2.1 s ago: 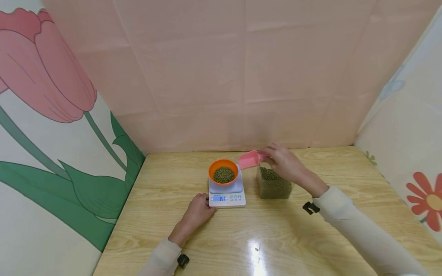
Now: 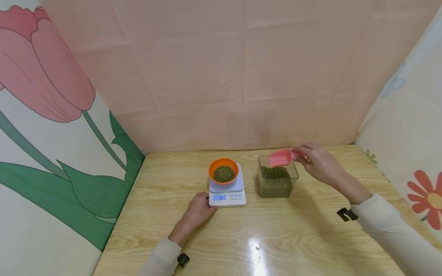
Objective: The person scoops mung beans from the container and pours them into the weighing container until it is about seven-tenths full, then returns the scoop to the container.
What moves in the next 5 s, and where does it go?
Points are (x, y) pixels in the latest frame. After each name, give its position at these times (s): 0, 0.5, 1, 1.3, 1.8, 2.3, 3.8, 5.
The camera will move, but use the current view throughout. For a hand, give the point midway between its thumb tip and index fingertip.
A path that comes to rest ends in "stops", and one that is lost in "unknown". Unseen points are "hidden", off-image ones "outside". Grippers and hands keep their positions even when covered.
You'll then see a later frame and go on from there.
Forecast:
pink plastic scoop: (282, 158) (286, 162) (285, 163) (285, 164) (284, 165) (284, 165) (280, 169) (277, 170)
right hand: (301, 155) (304, 160) (302, 160) (301, 160) (298, 161) (299, 162) (295, 168) (290, 171)

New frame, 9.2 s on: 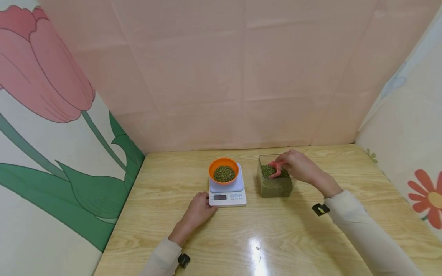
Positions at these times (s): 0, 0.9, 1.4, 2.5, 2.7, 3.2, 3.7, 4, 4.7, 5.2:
pink plastic scoop: (274, 168) (273, 168) (273, 167) (275, 164) (275, 163) (276, 161) (277, 159) (278, 159) (276, 157) (267, 156)
right hand: (286, 165) (287, 164) (288, 163) (293, 159) (294, 159) (295, 157) (297, 156) (298, 156) (295, 155) (286, 154)

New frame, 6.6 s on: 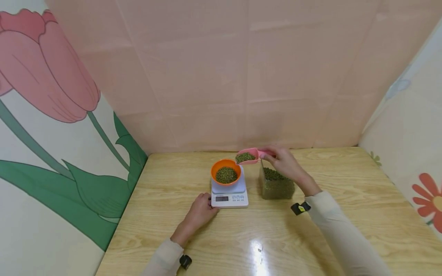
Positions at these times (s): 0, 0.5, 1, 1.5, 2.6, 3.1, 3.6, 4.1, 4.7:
pink plastic scoop: (249, 156) (245, 159) (243, 161) (240, 161) (239, 165) stops
right hand: (267, 154) (263, 155) (259, 158) (257, 159) (255, 162) stops

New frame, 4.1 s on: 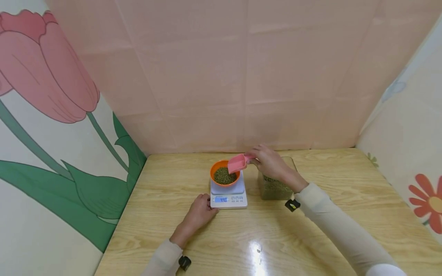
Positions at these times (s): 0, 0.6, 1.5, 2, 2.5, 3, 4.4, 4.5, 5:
pink plastic scoop: (239, 163) (241, 164) (250, 162) (260, 160) (269, 159) (277, 159) (280, 168) stops
right hand: (254, 159) (256, 160) (267, 159) (277, 157) (286, 157) (295, 156) (295, 165) stops

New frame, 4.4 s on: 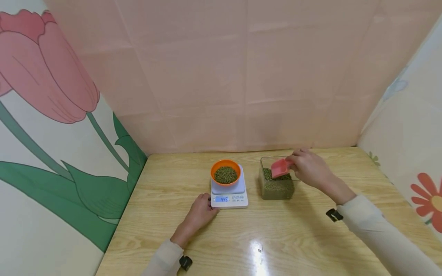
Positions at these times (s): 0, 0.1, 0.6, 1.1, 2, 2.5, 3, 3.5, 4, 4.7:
right hand: (296, 164) (296, 164) (293, 166) (290, 167) (287, 168) (284, 169) (285, 168) stops

